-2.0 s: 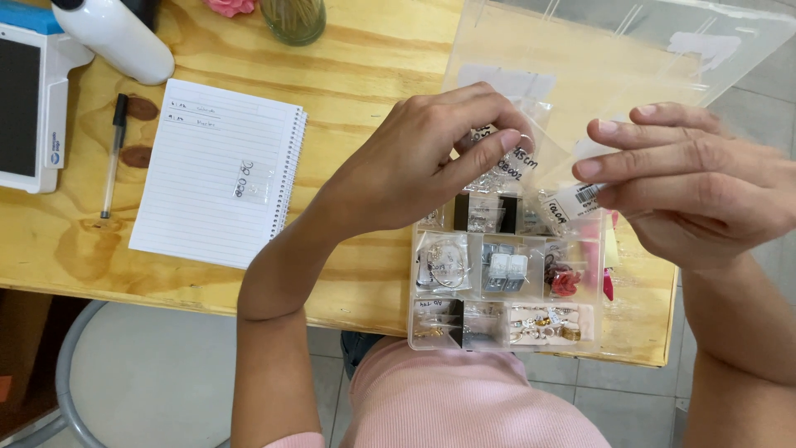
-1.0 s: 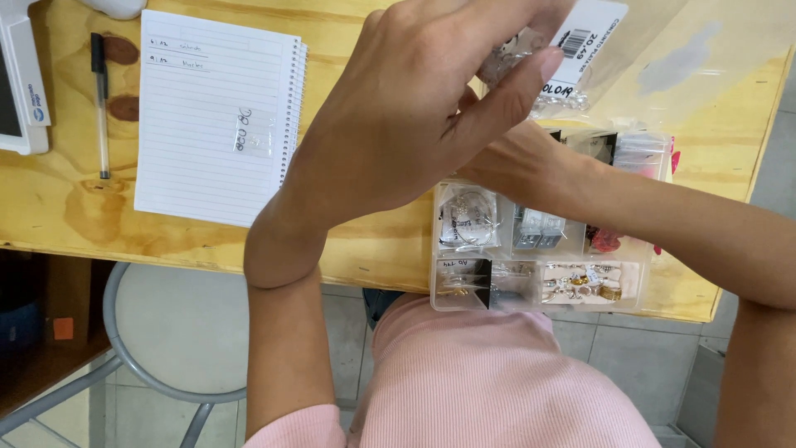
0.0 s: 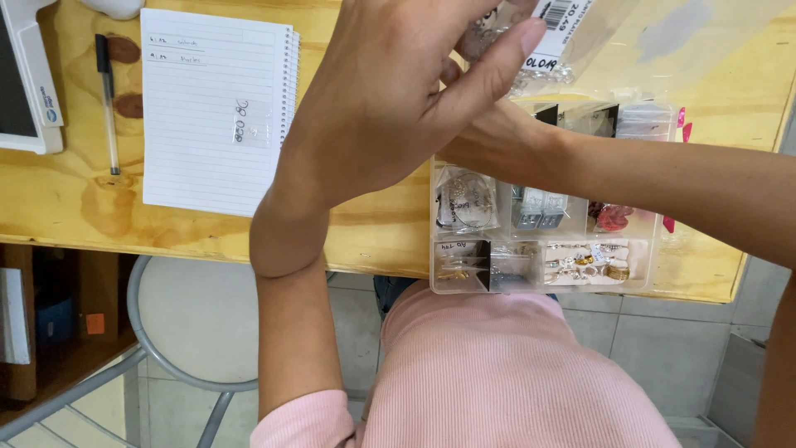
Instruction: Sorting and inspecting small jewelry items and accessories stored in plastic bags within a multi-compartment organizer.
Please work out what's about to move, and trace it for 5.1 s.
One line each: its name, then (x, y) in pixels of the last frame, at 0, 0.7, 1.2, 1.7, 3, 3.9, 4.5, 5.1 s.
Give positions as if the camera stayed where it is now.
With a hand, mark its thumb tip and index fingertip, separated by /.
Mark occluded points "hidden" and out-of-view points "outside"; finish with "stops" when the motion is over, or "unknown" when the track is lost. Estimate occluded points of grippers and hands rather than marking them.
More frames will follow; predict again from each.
bunch of small silver jewelry bags: (479, 27) (473, 12) outside outside (476, 137) (458, 132) stops
jewelry bag with barcode label: (529, 20) (513, 7) outside outside hidden (460, 144) stops
small clear bag of silver earrings: hidden hidden (654, 10) (579, 74) hidden hidden hidden hidden
bagged thin silver bangle: (466, 199) (466, 199) (466, 199) (466, 199) (466, 199) (483, 207) (449, 191) (384, 219)
right hand: (458, 104)/(429, 97) (490, 126)/(487, 129) (666, 22)/(677, 5) (605, 74)/(601, 72) (679, 211)/(686, 174) (628, 235)/(629, 208) (524, 230)/(529, 215) (481, 208)/(473, 185)

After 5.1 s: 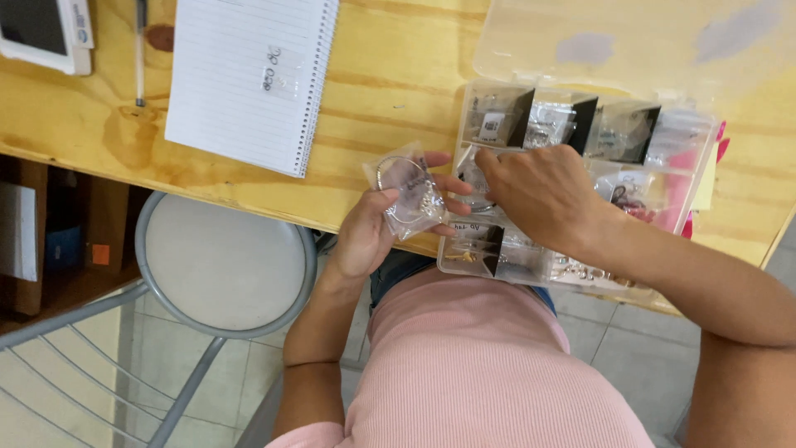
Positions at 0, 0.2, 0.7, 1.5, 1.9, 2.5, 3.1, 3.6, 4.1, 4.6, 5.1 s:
bagged thin silver bangle: (403, 187) (403, 174) (391, 155) (356, 138) (362, 198) (357, 192) (352, 185) stops
small bag of silver beads: (430, 203) (444, 200) (422, 161) (392, 143) (392, 143) (401, 156) stops
bagged pearl bracelet: (475, 174) (479, 164) (500, 187) (410, 61) (385, 83) stops
white branded card with silver jewelry: hidden hidden hidden (478, 185) (478, 185) (478, 185) (496, 177) (437, 173) (444, 240) (386, 158) (349, 133)
left hand: (395, 191)/(448, 156) (418, 173)/(456, 158) (403, 159)/(426, 143) (372, 157)/(359, 123) (351, 214)/(364, 182) (396, 162)/(391, 136) (474, 177)/(468, 198) (399, 167)/(413, 171) (418, 236)/(429, 220) (374, 162)/(364, 133) (466, 162)/(471, 170)
right hand: (499, 192)/(495, 167) (493, 209)/(498, 181) (526, 180)/(540, 180) (418, 72)/(428, 67) (368, 79)/(393, 38) (570, 269)/(559, 212) (574, 249)/(570, 216) (588, 269)/(576, 223) (492, 249)/(491, 219) (508, 240)/(508, 207) (610, 264)/(626, 240)

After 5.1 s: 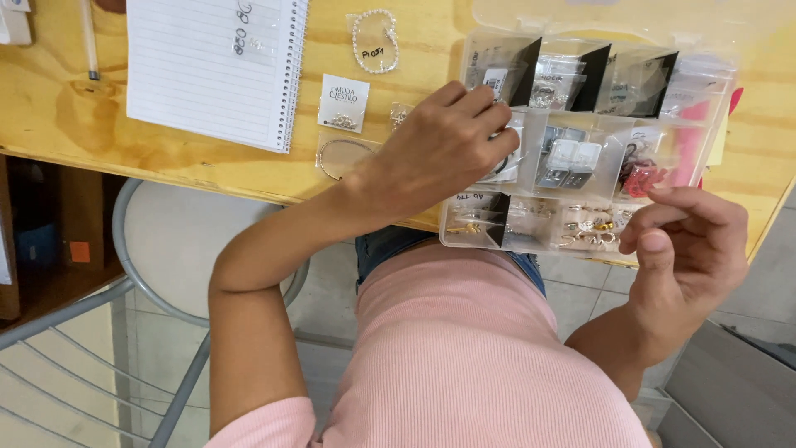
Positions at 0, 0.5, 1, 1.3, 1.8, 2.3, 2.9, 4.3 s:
bagged black and silver bracelet: (504, 156) (515, 152) (578, 233) (537, 310) (654, 147) (673, 154) (682, 166) (727, 200)
bagged knotted black cord bracelet: hidden hidden (515, 137) (515, 137) (510, 151) (501, 153) (502, 151) (493, 147)
left hand: (484, 126)/(489, 134) (465, 111)/(473, 142) (521, 241)/(499, 250) (467, 298)/(468, 301) (491, 149)/(501, 130) (489, 141)/(505, 124) (503, 131)/(499, 138) (471, 156)/(450, 164)
right hand: (655, 229)/(667, 202) (659, 251)/(664, 230) (591, 298)/(664, 184) (556, 302)/(536, 276) (678, 194)/(712, 161) (686, 198)/(730, 160) (704, 211)/(737, 161) (749, 229)/(763, 201)

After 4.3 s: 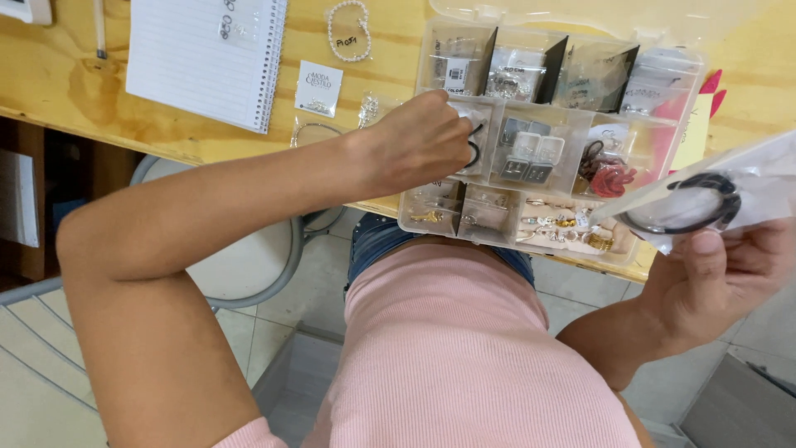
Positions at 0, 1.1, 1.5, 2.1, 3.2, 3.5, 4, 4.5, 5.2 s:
bagged black and silver bracelet: (690, 202) (700, 204) (622, 218) (502, 239) (459, 202) hidden hidden hidden hidden
bagged knotted black cord bracelet: (468, 141) (479, 157) (577, 157) (516, 227) (455, 193) (458, 128) (455, 140) (472, 143) (457, 138)
left hand: (445, 149)/(425, 155) (471, 150)/(442, 137) (516, 198)/(494, 182) (453, 267)/(446, 154) (425, 201)/(434, 175) (430, 121)/(446, 83) (421, 153)/(443, 115) (477, 180)/(449, 159) (237, 92)/(216, 64)
right hand: (706, 231)/(728, 205) (715, 243)/(759, 204) (590, 208)/(607, 160) (535, 249)/(564, 223) (467, 238)/(519, 168) (541, 165)/(612, 120) (580, 188)/(649, 147) (610, 208)/(661, 176) (582, 227)/(606, 207)

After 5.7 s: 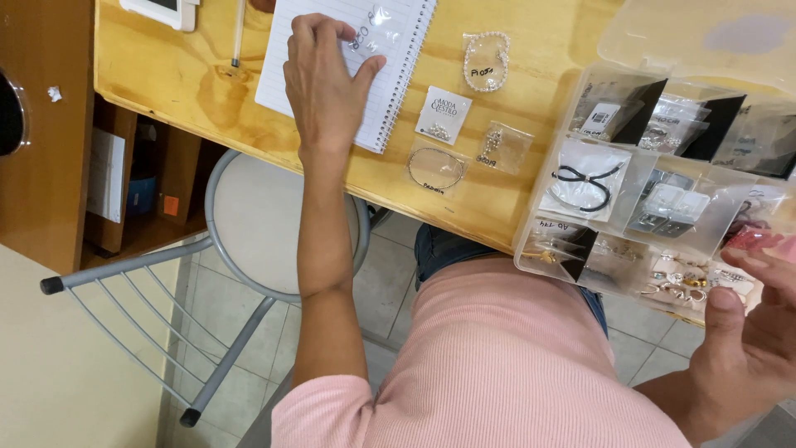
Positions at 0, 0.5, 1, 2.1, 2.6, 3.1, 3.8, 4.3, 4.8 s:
small bag of silver beads: (501, 146) (501, 146) (501, 146) (501, 146) (501, 146) (497, 141) (577, 186) hidden hidden
bagged pearl bracelet: (486, 61) (486, 61) (486, 61) (489, 67) (583, 193) stops
white branded card with silver jewelry: (443, 115) (443, 115) (443, 115) (443, 115) (443, 115) (443, 115) (440, 122) (511, 145) (594, 172)
small clear bag with handwritten code: (373, 32) (570, 213) (585, 247) (313, 54) stops
left hand: (380, 59)/(348, 38) (562, 190)/(548, 206) (578, 224)/(566, 233) (509, 81)/(501, 41) (538, 134)/(539, 87) (520, 157)/(514, 141) (437, 148)/(455, 94) (592, 200)/(626, 163) (431, 198)/(455, 152)
right hand: (720, 281)/(750, 265) (629, 281)/(654, 239) (630, 255)/(633, 243) (768, 273)/outside (781, 318)/outside (756, 329)/(789, 313) (729, 319)/(751, 304) (732, 321)/(760, 303) (774, 332)/outside

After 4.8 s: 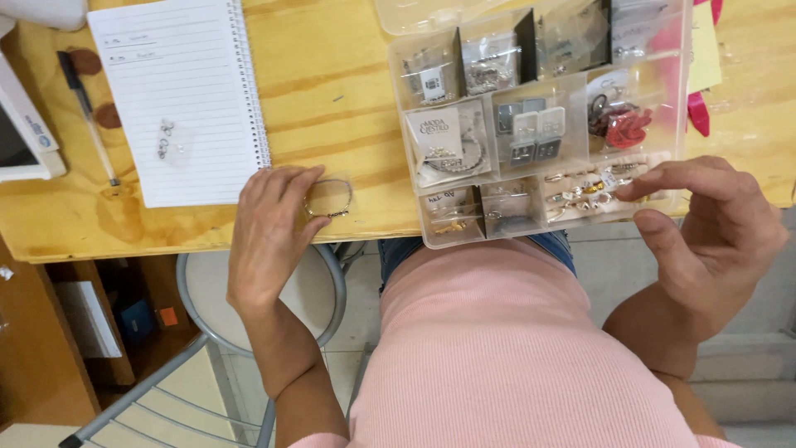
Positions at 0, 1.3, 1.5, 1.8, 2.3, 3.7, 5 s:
bagged thin silver bangle: (327, 198) (457, 150) stops
bunch of bagged gold jewelry: (450, 214) (450, 214) (450, 214) (462, 212) (413, 210) (344, 227) (309, 225)
left hand: (327, 220)/(320, 173) (457, 223)/(433, 189) (447, 221)/(431, 191) (457, 221)/(438, 205) (395, 228)/(387, 223) (346, 236)/(351, 195) (343, 224)/(308, 195)
right hand: (638, 210)/(662, 181) (537, 219)/(540, 202) (538, 215)/(543, 198) (537, 214)/(542, 196) (552, 212)/(559, 191) (466, 198)/(462, 218) (468, 203)/(478, 220)

